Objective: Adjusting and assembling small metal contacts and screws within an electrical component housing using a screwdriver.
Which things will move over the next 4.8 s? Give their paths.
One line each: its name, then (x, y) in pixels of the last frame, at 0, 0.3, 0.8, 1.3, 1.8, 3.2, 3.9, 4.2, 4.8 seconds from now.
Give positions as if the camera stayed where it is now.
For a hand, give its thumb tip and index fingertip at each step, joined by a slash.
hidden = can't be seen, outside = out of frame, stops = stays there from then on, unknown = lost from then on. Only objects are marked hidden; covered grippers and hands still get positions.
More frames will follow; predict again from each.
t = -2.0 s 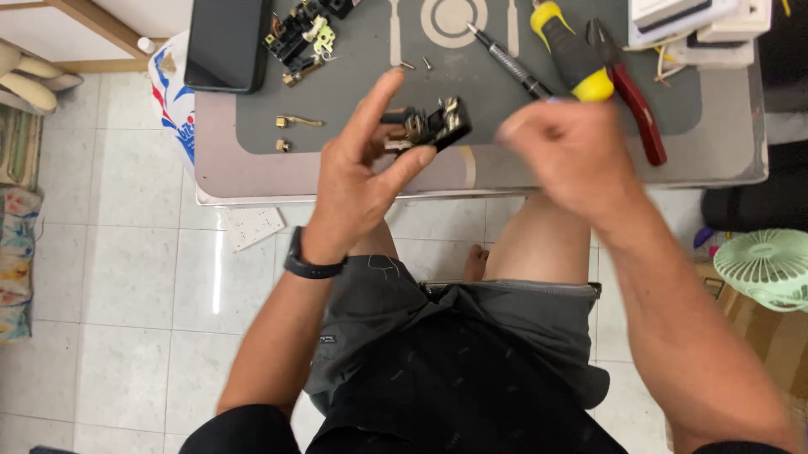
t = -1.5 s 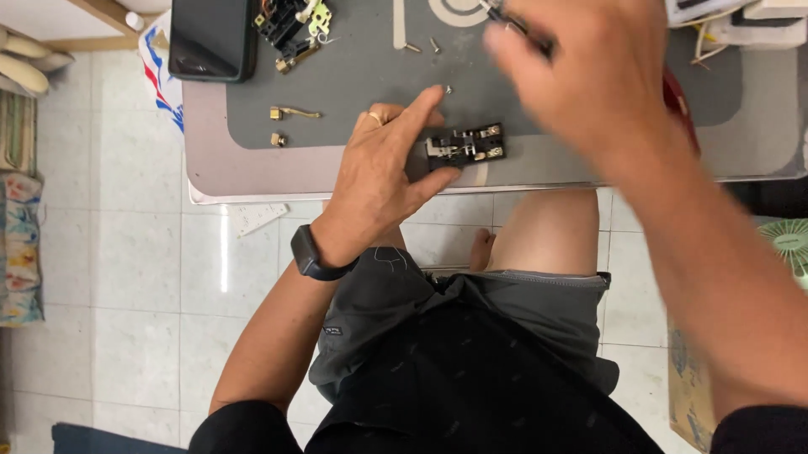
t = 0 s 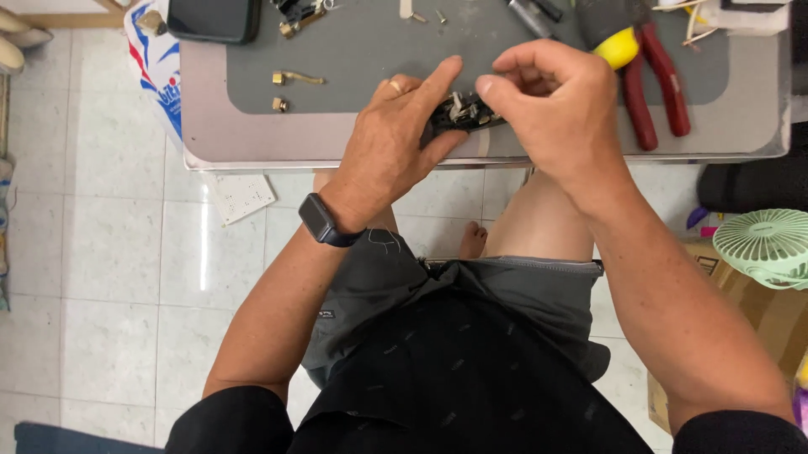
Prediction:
black switch housing with metal contacts: (465, 112) (454, 114) (468, 109) (480, 103) (478, 102) (491, 103) (508, 102) stops
left hand: (461, 130)/(452, 60) (461, 130)/(448, 58) (460, 131)/(448, 55) (456, 129)/(459, 56) (467, 130)/(453, 84) (485, 120)/(497, 69) (482, 108)/(494, 82) (481, 108)/(493, 84) (487, 105)/(496, 83)
right hand: (487, 79)/(492, 73) (457, 94)/(475, 63) (471, 80)/(480, 55) (526, 102)/(525, 85) (515, 102)/(518, 91) (496, 110)/(502, 79) (501, 93)/(504, 85) (506, 98)/(509, 80) (502, 101)/(510, 94)

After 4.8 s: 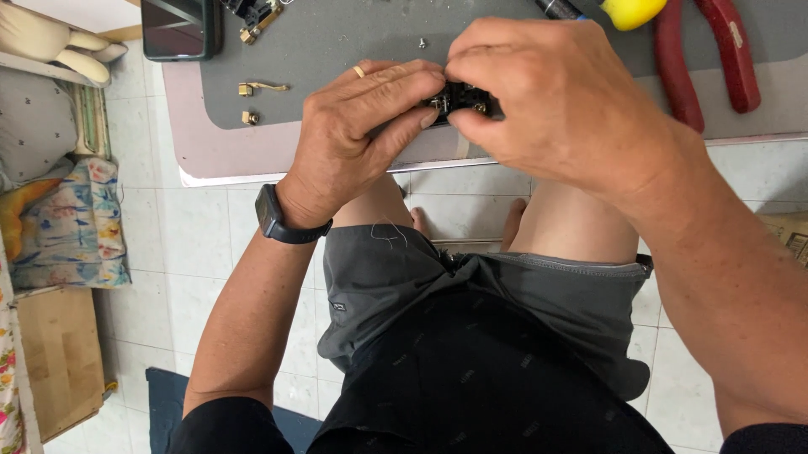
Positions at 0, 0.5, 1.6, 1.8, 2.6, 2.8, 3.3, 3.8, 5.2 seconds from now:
right hand: (464, 98)/(471, 89) (461, 106)/(453, 87) (451, 106)/(450, 89) (449, 105)/(461, 101) (448, 118)/(452, 85) (451, 117)/(453, 87) (451, 112)/(445, 82) (459, 108)/(449, 91) (447, 109)/(444, 77)

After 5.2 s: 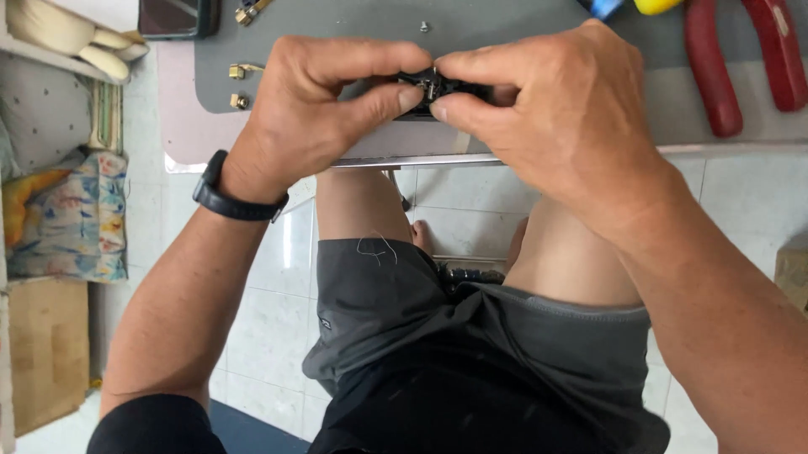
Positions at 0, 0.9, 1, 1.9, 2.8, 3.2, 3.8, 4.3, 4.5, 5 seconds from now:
black switch housing with metal contacts: (439, 91) (426, 87) (430, 87) (432, 93) (435, 86) (437, 87) (433, 88) (446, 73) (448, 70) (448, 67)
left hand: (418, 97)/(423, 58) (377, 82)/(388, 50) (379, 83)/(389, 49) (398, 84)/(404, 62) (403, 84)/(404, 53) (391, 111)/(400, 55) (401, 110)/(382, 32) (422, 115)/(407, 12) (416, 111)/(404, 10) (345, 244)/(320, 226)
right hand: (444, 94)/(442, 59) (415, 81)/(406, 51) (424, 84)/(415, 52) (456, 92)/(438, 74) (444, 98)/(441, 73) (445, 113)/(441, 61) (446, 118)/(454, 20) (494, 92)/(474, 10) (519, 160)/(522, 123) (473, 313)/(467, 298)

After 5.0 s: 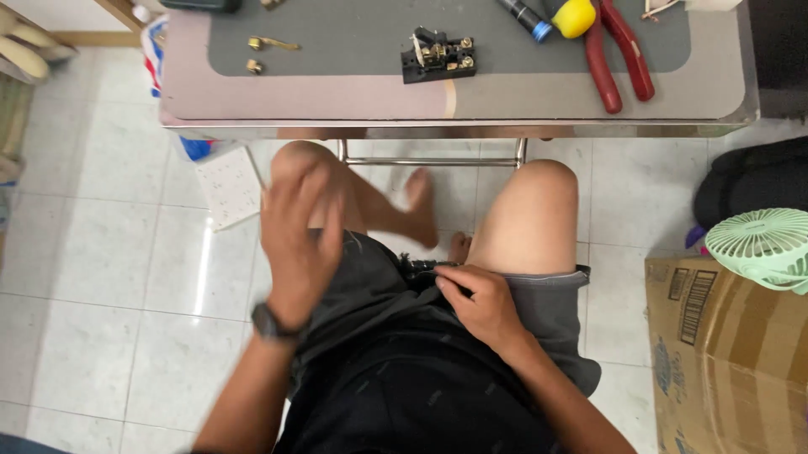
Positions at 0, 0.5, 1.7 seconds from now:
left hand: (342, 198)/(327, 174) (324, 243)/(309, 219) (328, 64)/(339, 57)
right hand: (441, 278)/(435, 266) (391, 322)/(385, 322) (443, 195)/(442, 172)

